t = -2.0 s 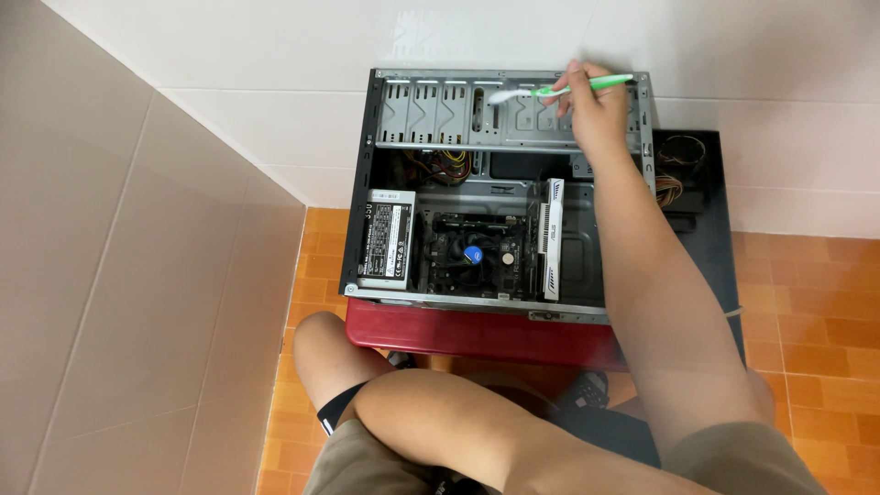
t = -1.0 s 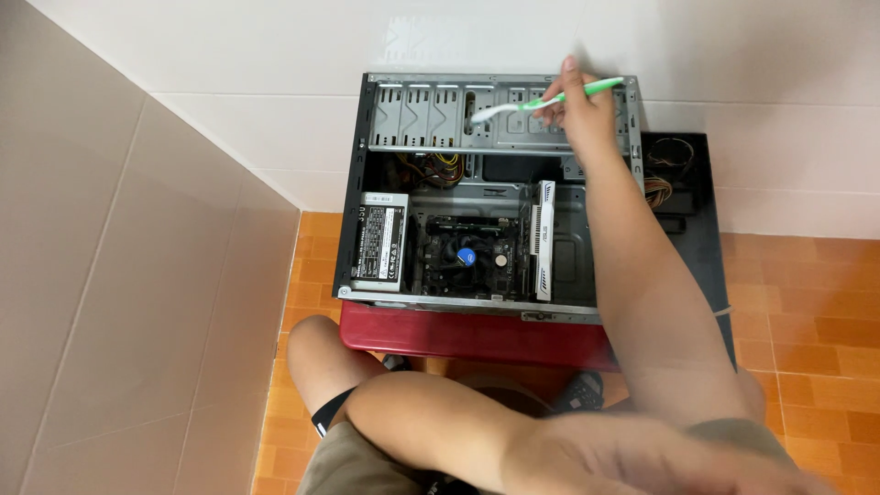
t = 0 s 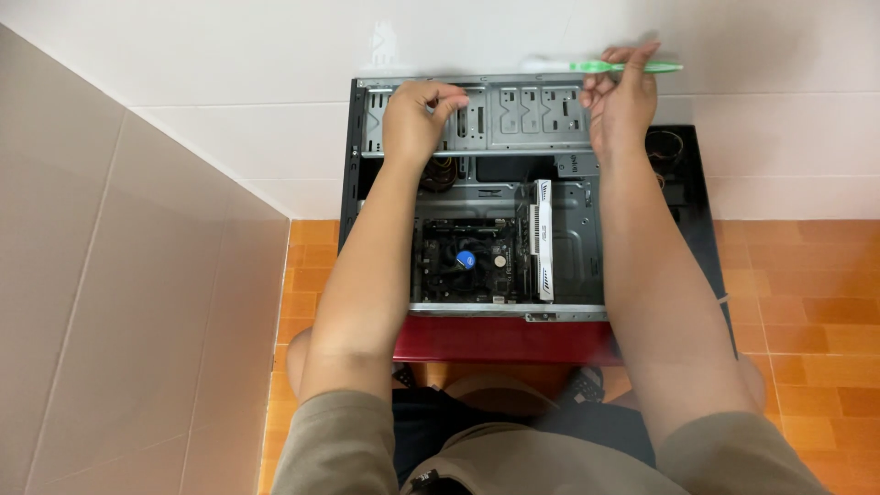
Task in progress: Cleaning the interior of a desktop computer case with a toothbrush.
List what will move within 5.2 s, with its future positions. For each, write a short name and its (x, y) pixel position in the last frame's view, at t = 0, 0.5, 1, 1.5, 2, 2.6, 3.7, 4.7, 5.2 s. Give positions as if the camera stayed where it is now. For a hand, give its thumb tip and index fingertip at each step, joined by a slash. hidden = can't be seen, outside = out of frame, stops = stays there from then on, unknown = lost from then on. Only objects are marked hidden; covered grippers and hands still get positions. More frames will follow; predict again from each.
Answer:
green and white toothbrush: (602, 67) (612, 80) (607, 88) (630, 80) (649, 89) (672, 101) (686, 90) (676, 96) (680, 82)
left hand: (465, 98)/(458, 92) (472, 115)/(468, 104) (468, 107)/(460, 91) (455, 93)/(463, 82) (473, 109)/(459, 108) stops
right hand: (648, 45)/(612, 65) (655, 49)/(637, 39) (636, 46)/(626, 44) (666, 50)/(652, 51) (686, 57)/(669, 58) (727, 74)/(699, 72) (734, 69)/(718, 61) (735, 83)/(702, 88) (727, 72)/(695, 75)

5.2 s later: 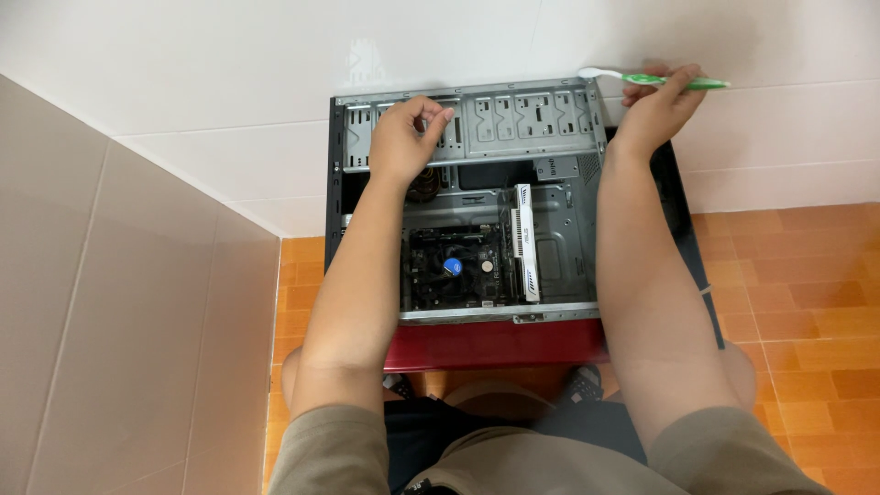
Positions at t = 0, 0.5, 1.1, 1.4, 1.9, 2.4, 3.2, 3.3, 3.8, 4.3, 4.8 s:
green and white toothbrush: (655, 80) (581, 80) (513, 98) (527, 87) (509, 101) (512, 100) (517, 89) (513, 89) (504, 94) (505, 95) (495, 95)
left hand: (451, 113)/(440, 119) (442, 104)/(434, 113) (382, 85)/(403, 97) (377, 85)/(400, 95) (380, 85)/(400, 95) (388, 84)/(402, 96) (392, 85)/(403, 99) (393, 85)/(404, 98) (406, 89)/(410, 106) (468, 183)/(436, 163) (468, 181)/(438, 158)
right hand: (698, 68)/(669, 72) (610, 60)/(598, 78) (522, 85)/(530, 103) (541, 73)/(543, 86) (532, 77)/(527, 92) (534, 75)/(523, 94) (533, 74)/(523, 89) (532, 74)/(521, 87) (527, 78)/(515, 91) (530, 77)/(522, 92) (520, 76)/(511, 91)

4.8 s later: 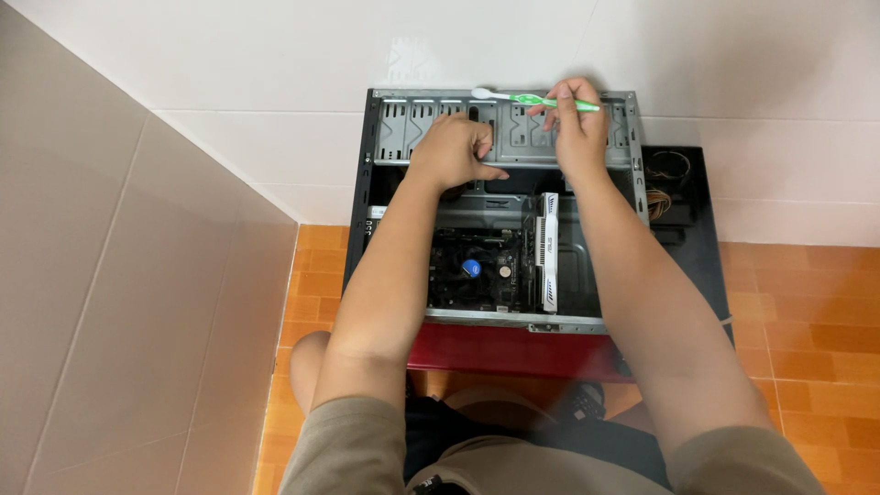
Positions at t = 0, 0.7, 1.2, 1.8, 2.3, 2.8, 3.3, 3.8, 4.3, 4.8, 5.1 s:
green and white toothbrush: (535, 100) (537, 95) (517, 99) (519, 97) (516, 108) (521, 99) (507, 104) (492, 123) (484, 132) (497, 113) (495, 128)
left hand: (497, 183)/(471, 157) (507, 166)/(468, 151) (432, 93)/(424, 86) (432, 90)/(429, 88) (434, 90)/(431, 86) (426, 84)/(425, 79) (399, 77)/(399, 72) (395, 76)/(397, 72) (398, 73)/(406, 110) (406, 77)/(410, 110) (406, 78)/(409, 113)
right hand: (562, 83)/(552, 97) (565, 78)/(545, 92) (538, 89)/(522, 100) (540, 84)/(521, 102) (541, 87)/(522, 107) (543, 83)/(524, 104) (527, 88)/(513, 105) (513, 99)/(499, 117) (503, 104)/(488, 124) (512, 98)/(500, 119) (520, 97)/(504, 125)

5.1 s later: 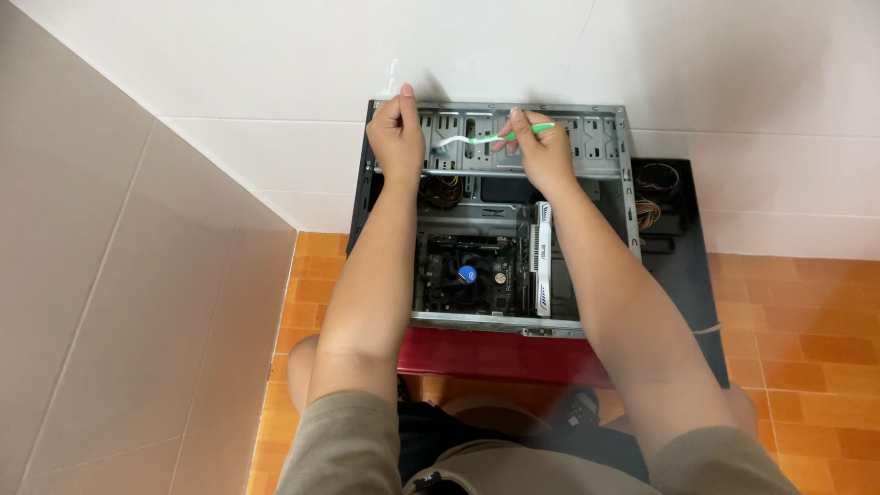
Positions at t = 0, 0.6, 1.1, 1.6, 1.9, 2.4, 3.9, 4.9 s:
green and white toothbrush: (494, 138) (503, 129) (514, 133) (524, 124) (528, 126) (527, 124) (524, 134) (552, 118)
left hand: (407, 88)/(410, 122) (408, 89)/(413, 118) (415, 90)/(419, 119) (584, 329)/(624, 289) (533, 332)/(578, 289) (487, 344)/(551, 289) (431, 107)/(424, 86) (431, 103)/(419, 82)
right hand: (518, 108)/(502, 135) (531, 101)/(513, 127) (543, 98)/(526, 127) (554, 93)/(537, 127) (562, 89)/(545, 125) (561, 88)/(542, 124) (554, 95)/(531, 126) (591, 90)/(560, 119)

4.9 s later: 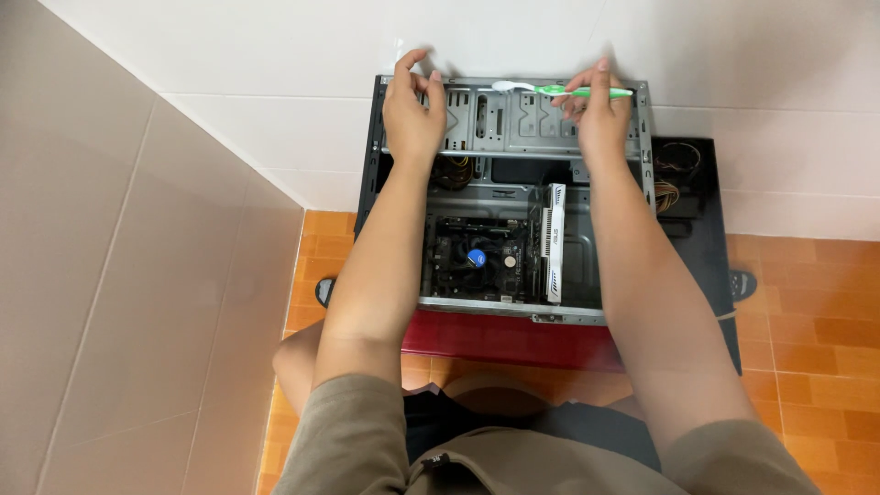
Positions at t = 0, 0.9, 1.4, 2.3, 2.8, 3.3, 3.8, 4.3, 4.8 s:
green and white toothbrush: (562, 91) (580, 96) (591, 99) (619, 101) (626, 102) (651, 104) (665, 106) (698, 87) (670, 77)
left hand: (436, 74)/(423, 52) (437, 74)/(433, 57) (441, 78)/(441, 69) (444, 81)/(446, 75) stops
right hand: (605, 60)/(571, 91) (630, 54)/(592, 98) (646, 54)/(604, 96) (681, 53)/(635, 101) (695, 56)/(644, 104) (718, 63)/(666, 105) (762, 93)/(697, 95) (739, 69)/(728, 60) (678, 56)/(675, 54)

